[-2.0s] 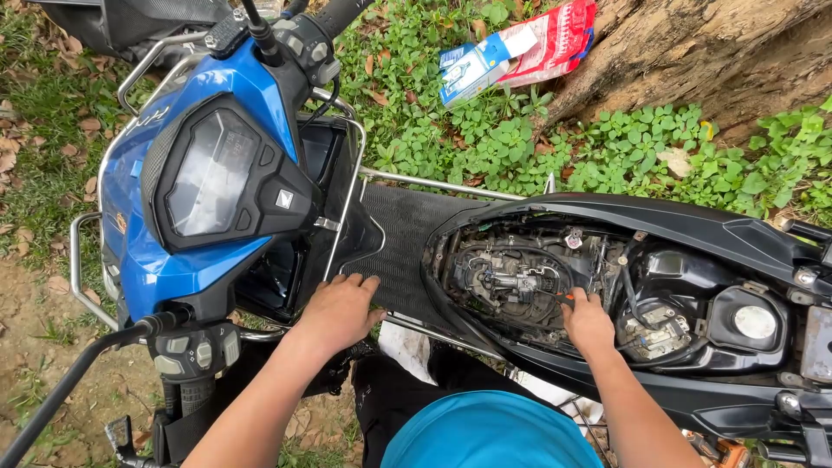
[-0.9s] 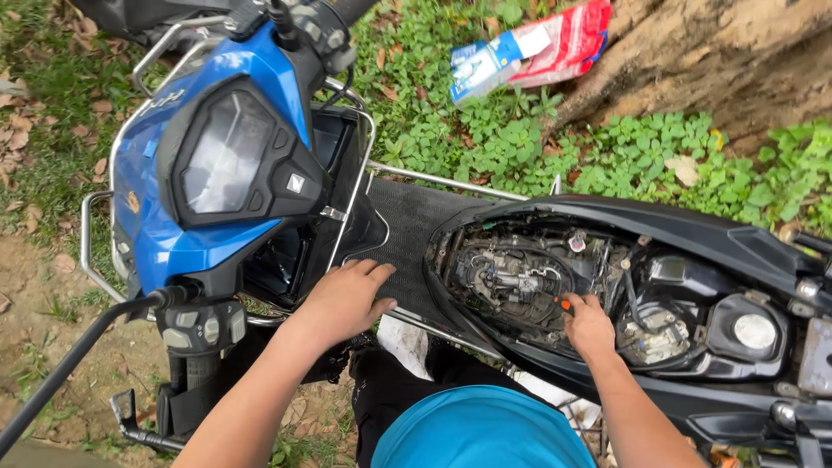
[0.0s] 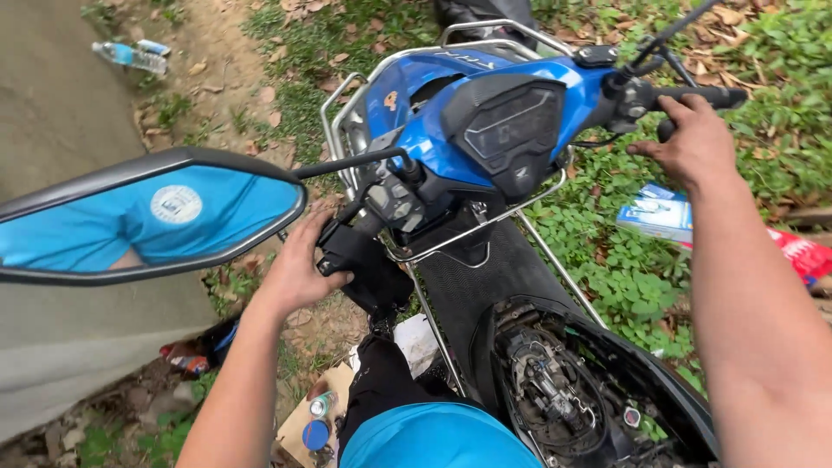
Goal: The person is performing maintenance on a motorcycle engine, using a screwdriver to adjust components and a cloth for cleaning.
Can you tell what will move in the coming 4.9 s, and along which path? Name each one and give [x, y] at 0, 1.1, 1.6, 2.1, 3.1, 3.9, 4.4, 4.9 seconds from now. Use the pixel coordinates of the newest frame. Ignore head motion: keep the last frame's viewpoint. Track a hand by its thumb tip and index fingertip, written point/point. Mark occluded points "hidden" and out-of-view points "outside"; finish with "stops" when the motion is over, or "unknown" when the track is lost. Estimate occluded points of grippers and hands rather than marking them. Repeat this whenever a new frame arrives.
black and orange screwdriver: [667, 130] [679, 127] [672, 116] [665, 117] [666, 108] [668, 115] [689, 317] [601, 460]
left hand: [352, 277]/[328, 210] [312, 266]/[308, 261] [342, 295]/[320, 201] [329, 294]/[327, 225] [326, 294]/[326, 229] [336, 291]/[314, 203] [428, 247]/[392, 190] [432, 216]/[387, 172]
right hand: [625, 148]/[665, 95] [641, 147]/[672, 95] [631, 138]/[658, 86] [634, 131]/[655, 92] [634, 132]/[656, 94] [627, 135]/[659, 86] [649, 304]/[680, 303] [595, 456]/[607, 457]

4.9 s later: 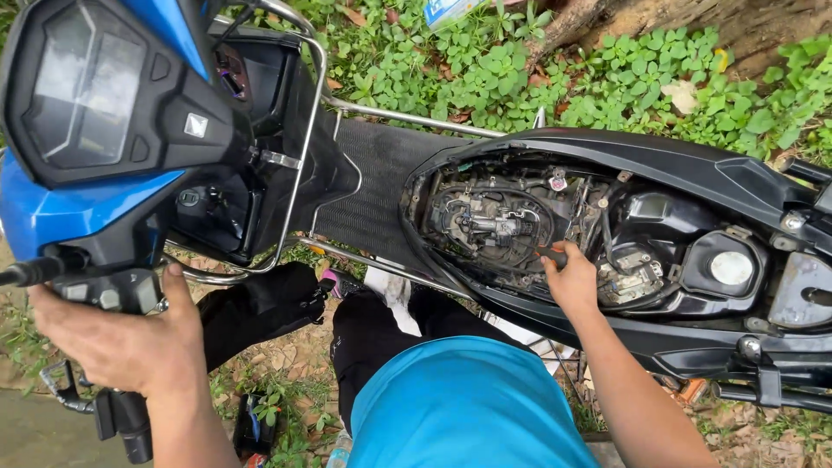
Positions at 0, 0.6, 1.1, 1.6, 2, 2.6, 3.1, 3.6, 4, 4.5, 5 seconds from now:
black and orange screwdriver: [553, 255] [553, 251] [534, 257] [534, 244] stops
left hand: [168, 264]/[36, 291] [166, 267]/[36, 290] [165, 265]/[36, 290] [164, 267]/[40, 290] [164, 265]/[36, 295] [163, 265]/[37, 294] [161, 263]/[41, 294] [180, 280]/[47, 290] [174, 272]/[53, 290] stops
right hand: [546, 258]/[555, 248] [546, 252]/[555, 244] [525, 260]/[537, 249] [528, 249]/[538, 238] [545, 259]/[541, 239] [538, 263]/[532, 241] [538, 254]/[552, 239] [538, 251]/[554, 247] stops

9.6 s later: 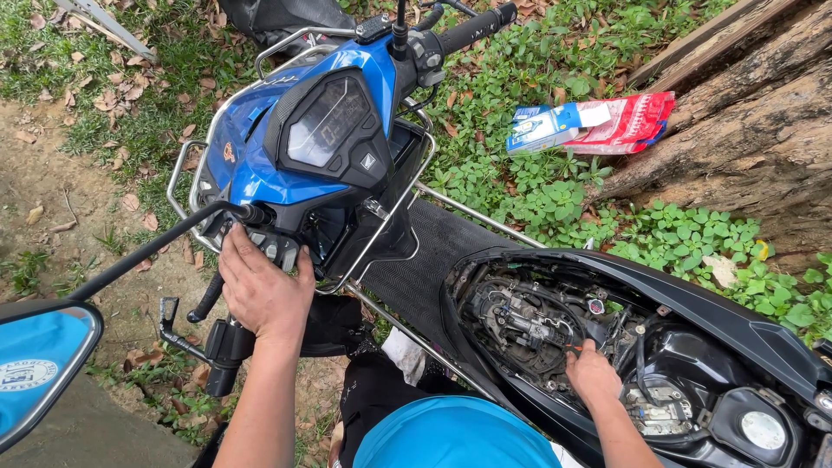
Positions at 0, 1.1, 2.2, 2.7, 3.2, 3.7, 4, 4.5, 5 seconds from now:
left hand: [299, 245]/[232, 226] [298, 245]/[231, 227] [297, 246]/[230, 227] [298, 246]/[231, 228] [297, 246]/[232, 227] [297, 248]/[232, 228] [315, 253]/[230, 235] [411, 370]/[405, 343] [424, 347]/[410, 334]

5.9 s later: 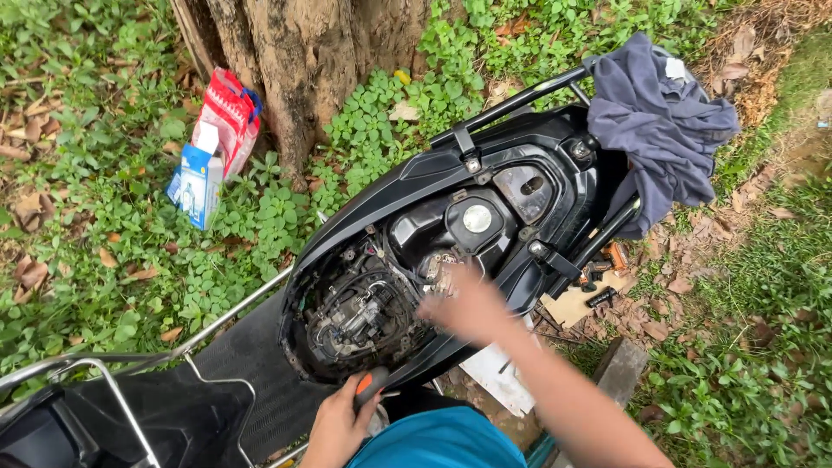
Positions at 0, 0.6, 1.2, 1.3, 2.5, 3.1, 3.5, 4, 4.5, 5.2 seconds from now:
black and orange screwdriver: [369, 385] [329, 420] [379, 390] [369, 393] [339, 414] [316, 427] [338, 423] [325, 403] [369, 405] [335, 401]
grey-purple cloth: [658, 127] [766, 175] [451, 378] [399, 392] [382, 411] [361, 415] [384, 417] [374, 396] [395, 387] [389, 397]
left hand: [377, 398]/[371, 377] [342, 419]/[335, 408] [410, 396]/[403, 365] [395, 401]/[389, 367] [364, 413]/[352, 380] [345, 419]/[324, 387] [368, 417]/[349, 381] [354, 405]/[352, 405] [374, 410]/[373, 400] [357, 405]/[352, 385]
right hand: [422, 303]/[442, 267] [776, 177]/[783, 150] [434, 370]/[422, 363] [384, 398]/[377, 385] [464, 306]/[498, 278] [445, 352]/[478, 297] [452, 360]/[472, 310] [372, 401]/[363, 377] [380, 386]/[382, 364] [413, 378]/[405, 309]

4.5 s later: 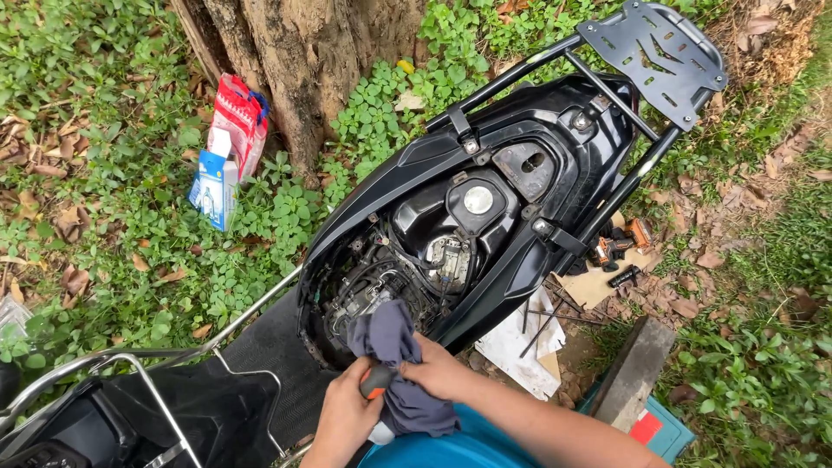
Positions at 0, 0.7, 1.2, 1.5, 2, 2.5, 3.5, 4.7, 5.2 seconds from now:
black and orange screwdriver: [376, 383] [345, 382] [286, 421] [307, 464] outside outside outside [360, 435] [360, 433]
grey-purple cloth: [400, 365] [392, 375] [374, 382] [336, 441] [327, 465] [328, 461] [334, 433] [362, 419] [361, 419]
left hand: [381, 388]/[380, 378] [366, 385]/[361, 366] [314, 407]/[301, 383] [324, 462]/[308, 441] outside outside [335, 466]/[305, 443] [360, 453]/[353, 436] [359, 446]/[354, 431]
right hand: [386, 365]/[388, 345] [410, 352]/[404, 288] [378, 374]/[376, 323] [322, 441]/[317, 406] outside/[318, 449] outside/[318, 435] [329, 429]/[329, 401] [360, 434]/[354, 406] [357, 456]/[355, 404]

